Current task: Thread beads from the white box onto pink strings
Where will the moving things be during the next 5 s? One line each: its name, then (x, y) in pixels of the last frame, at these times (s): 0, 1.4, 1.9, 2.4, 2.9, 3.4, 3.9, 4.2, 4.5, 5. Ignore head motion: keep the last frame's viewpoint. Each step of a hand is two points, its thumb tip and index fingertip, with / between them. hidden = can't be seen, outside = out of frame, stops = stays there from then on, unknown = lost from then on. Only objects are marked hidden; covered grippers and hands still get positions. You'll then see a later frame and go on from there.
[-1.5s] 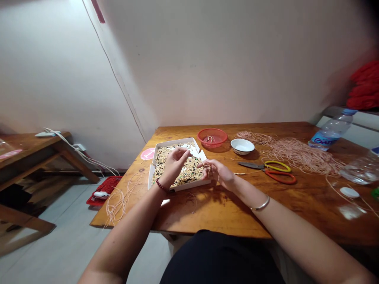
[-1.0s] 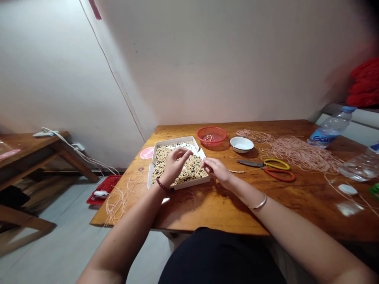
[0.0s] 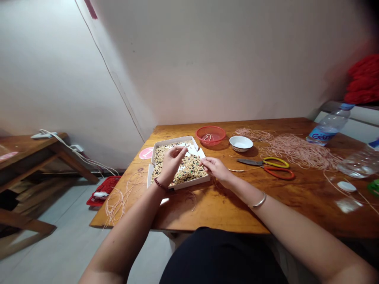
pink string threaded with beads: (230, 170) (229, 169) (228, 169) (228, 169) (231, 170) (233, 171) (218, 170) (219, 170) (232, 171) (232, 170)
left hand: (188, 149)/(187, 151) (194, 154)/(192, 156) (191, 153)/(189, 155) (196, 159)/(195, 160) (191, 154)/(189, 155) (175, 144)/(172, 147) (167, 144)/(166, 145) (174, 144)/(173, 144) (185, 151)/(186, 150) (191, 156)/(191, 154)
right hand: (201, 159)/(200, 166) (201, 160)/(201, 165) (203, 163)/(197, 163) (198, 163)/(196, 168) (201, 159)/(200, 167) (204, 156)/(203, 163) (217, 151)/(214, 159) (223, 154)/(218, 151) (210, 153)/(203, 154) (204, 156)/(203, 163)

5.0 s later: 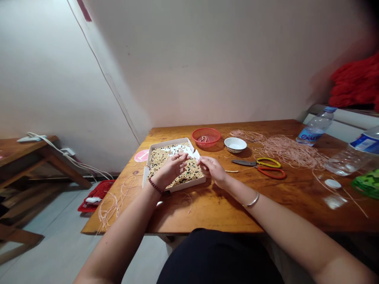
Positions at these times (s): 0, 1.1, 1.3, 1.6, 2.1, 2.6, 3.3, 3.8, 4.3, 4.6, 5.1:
pink string threaded with beads: (227, 171) (229, 171) (229, 171) (228, 171) (228, 171) (227, 170) (215, 171) (222, 169) (221, 169) (222, 169) (225, 171)
left hand: (186, 157)/(187, 156) (195, 166)/(198, 164) (195, 166)/(198, 164) (195, 164)/(196, 163) (191, 159)/(190, 159) (186, 159)/(185, 155) (187, 157)/(185, 155) (195, 163)/(195, 165) (193, 162)/(191, 160) (190, 158)/(190, 159) (198, 169)/(197, 176)
right hand: (200, 158)/(199, 165) (201, 155)/(202, 162) (200, 157)/(201, 163) (199, 159)/(201, 165) (199, 158)/(202, 163) (199, 159)/(200, 164) (214, 152)/(212, 156) (199, 165)/(196, 161) (196, 164)/(194, 169) (195, 163)/(197, 172) (195, 163)/(195, 166)

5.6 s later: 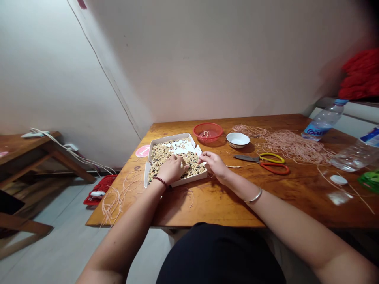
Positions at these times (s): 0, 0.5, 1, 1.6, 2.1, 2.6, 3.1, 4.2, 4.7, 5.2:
left hand: (192, 168)/(186, 164) (195, 169)/(195, 169) (197, 165)/(196, 164) (198, 166)/(197, 165) (199, 166)/(196, 167) (199, 167)/(197, 167) (197, 166)/(196, 167) (198, 163)/(195, 160) (198, 164)/(196, 161) (198, 167)/(196, 164)
right hand: (199, 156)/(201, 158) (199, 158)/(201, 162) (196, 163)/(205, 166) (196, 163)/(204, 166) (197, 164)/(204, 167) (197, 164)/(204, 168) (197, 162)/(204, 166) (202, 160)/(204, 165) (202, 160)/(204, 165) (200, 164)/(202, 167)

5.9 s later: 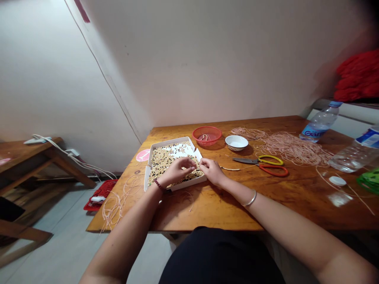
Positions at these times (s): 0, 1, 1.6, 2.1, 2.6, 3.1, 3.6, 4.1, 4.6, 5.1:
left hand: (197, 169)/(197, 168) (193, 165)/(188, 163) (194, 172)/(191, 171) stops

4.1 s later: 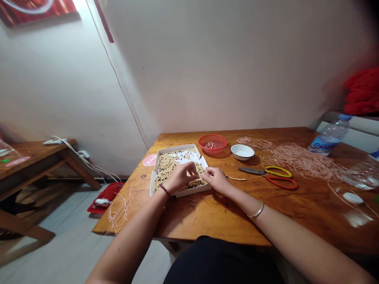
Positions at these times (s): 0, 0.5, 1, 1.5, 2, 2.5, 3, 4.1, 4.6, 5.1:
right hand: (202, 175)/(209, 178) (201, 175)/(208, 179) (202, 175)/(209, 178) (203, 173)/(210, 177) (203, 174)/(210, 178) (203, 175)/(209, 179) (202, 176)/(206, 181) (202, 172)/(200, 178) (205, 169)/(208, 177) (202, 171)/(213, 178)

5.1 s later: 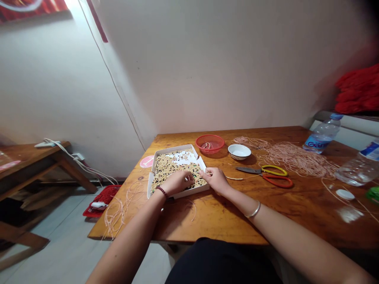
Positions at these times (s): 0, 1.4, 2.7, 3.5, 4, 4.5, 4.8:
left hand: (194, 181)/(192, 182) (196, 176)/(194, 175) (199, 178)/(196, 180) (198, 176)/(197, 178) (193, 173)/(192, 172) (192, 179)/(192, 180) (195, 177)/(196, 178)
right hand: (200, 172)/(211, 179) (199, 174)/(210, 180) (201, 173)/(207, 180) (201, 172)/(200, 177) (203, 169)/(207, 175) stops

